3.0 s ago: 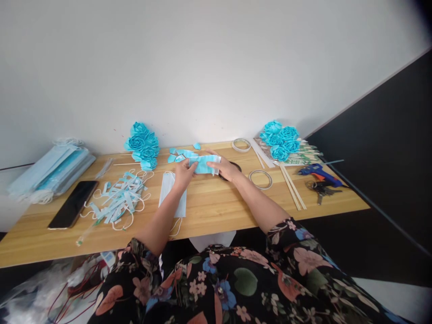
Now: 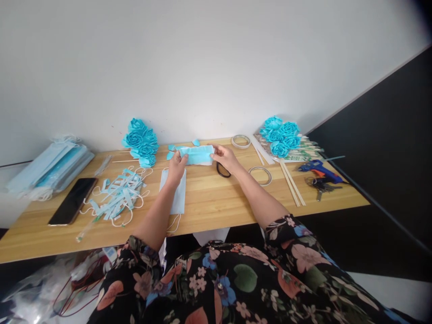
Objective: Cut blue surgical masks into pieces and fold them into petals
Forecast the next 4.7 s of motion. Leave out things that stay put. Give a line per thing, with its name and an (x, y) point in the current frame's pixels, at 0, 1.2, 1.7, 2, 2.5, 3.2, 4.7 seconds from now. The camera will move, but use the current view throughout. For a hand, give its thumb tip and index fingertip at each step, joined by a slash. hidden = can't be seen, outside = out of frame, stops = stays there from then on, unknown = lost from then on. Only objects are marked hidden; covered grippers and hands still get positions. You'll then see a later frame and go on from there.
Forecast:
left hand: (189, 154)/(188, 154) (192, 155)/(190, 167) (191, 154)/(192, 160) (190, 153)/(194, 154) (188, 152)/(189, 151) (188, 151)/(190, 150) (186, 156)/(188, 156)
right hand: (210, 155)/(207, 146) (212, 150)/(214, 155) (211, 150)/(215, 145) (211, 149)/(213, 151) (209, 154)/(209, 146) (209, 152)/(210, 154) (213, 149)/(220, 154)

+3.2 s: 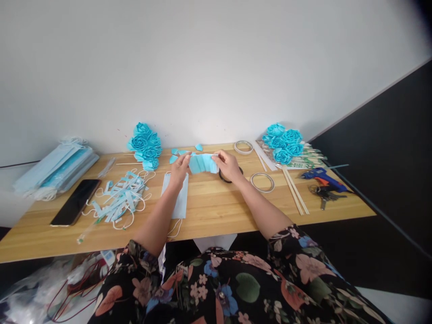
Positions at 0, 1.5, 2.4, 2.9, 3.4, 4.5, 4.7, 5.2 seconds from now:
blue mask piece: (203, 164) (203, 161) (202, 163) (197, 158) (195, 159) (200, 158) (203, 156) (198, 161)
left hand: (191, 155)/(193, 155) (189, 160)/(191, 160) (192, 159)/(193, 161) (184, 156)/(184, 157) (182, 156)/(183, 159) (196, 158)/(198, 155) (194, 157)/(195, 158) (193, 153)/(203, 160)
right hand: (212, 157)/(213, 159) (216, 154)/(223, 160) (210, 167)/(212, 169) (213, 161)/(215, 166) (213, 162)/(216, 168) (211, 154)/(206, 160) (218, 151)/(218, 153) (200, 173)/(197, 174)

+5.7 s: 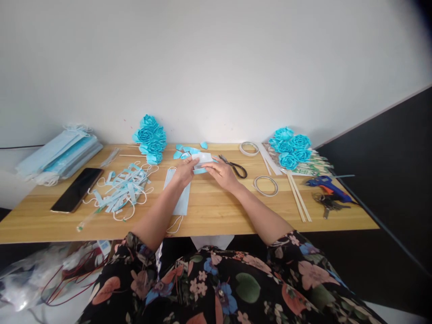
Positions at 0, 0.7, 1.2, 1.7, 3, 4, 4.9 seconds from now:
blue mask piece: (202, 161) (208, 165) (209, 163) (208, 163) (209, 163) (207, 161) (213, 164)
left hand: (203, 158)/(204, 156) (211, 163)/(214, 161) (210, 163)/(210, 164) (209, 162)/(209, 161) (207, 163)/(207, 165) (202, 159)/(202, 161) (205, 161)/(205, 164)
right hand: (206, 168)/(201, 169) (214, 159)/(211, 160) (213, 160)/(212, 157) (214, 158)/(214, 163) (210, 165)/(211, 168) (211, 165)/(210, 154) (219, 155)/(219, 158)

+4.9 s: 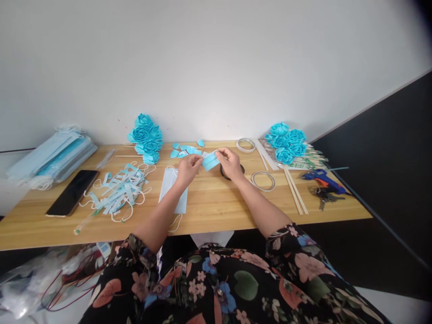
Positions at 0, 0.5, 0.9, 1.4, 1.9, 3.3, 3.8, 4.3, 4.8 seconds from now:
blue mask piece: (211, 161) (211, 161) (211, 161) (211, 161) (205, 158) (190, 150) (188, 150) stops
black-handled scissors: (230, 169) (230, 169) (230, 169) (230, 169) (230, 169) (227, 171) (228, 172) (224, 184) (221, 180)
left hand: (202, 159)/(202, 162) (207, 160)/(204, 164) (204, 160)/(203, 167) (203, 160)/(202, 168) (204, 162)/(204, 164) (190, 151)/(188, 149) (186, 152)/(185, 146) stops
right hand: (216, 152)/(216, 155) (216, 152)/(216, 155) (217, 152)/(216, 155) (216, 152)/(216, 155) (207, 161)/(206, 160) (226, 160)/(227, 159) (233, 171)/(236, 158) (228, 159)/(214, 164) (218, 169)/(207, 171)

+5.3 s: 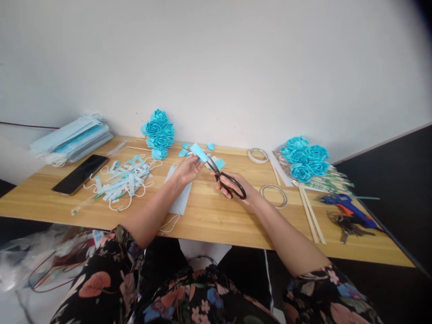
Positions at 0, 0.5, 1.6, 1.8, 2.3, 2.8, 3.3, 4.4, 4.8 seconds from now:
blue mask piece: (199, 152) (205, 155) (206, 154) (206, 155) (206, 156) stops
left hand: (200, 154)/(202, 146) (206, 157)/(205, 148) (206, 157)/(204, 155) (207, 158)/(204, 154) (206, 156)/(206, 154) (209, 157)/(207, 155) (208, 156)/(206, 154) (212, 160)/(210, 157) (212, 159)/(210, 157)
right hand: (219, 176)/(210, 175) (230, 165)/(214, 171) (225, 166)/(215, 172) (226, 166)/(216, 170) (226, 169)/(217, 173) (223, 171)/(215, 173) (221, 172)/(213, 174) (225, 171)/(212, 166) (225, 171)/(215, 163)

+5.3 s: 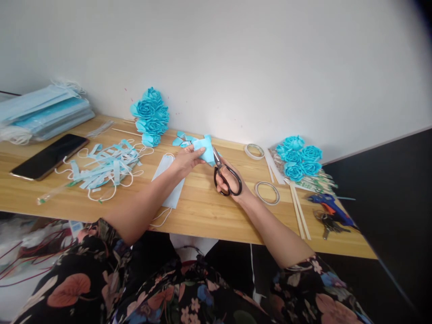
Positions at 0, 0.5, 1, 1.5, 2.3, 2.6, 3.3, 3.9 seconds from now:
right hand: (221, 166)/(212, 155) (231, 162)/(219, 181) (229, 163)/(218, 182) (227, 163)/(210, 159) (224, 163)/(211, 157) (225, 164)/(210, 158) (224, 168)/(207, 168) (219, 158)/(204, 161)

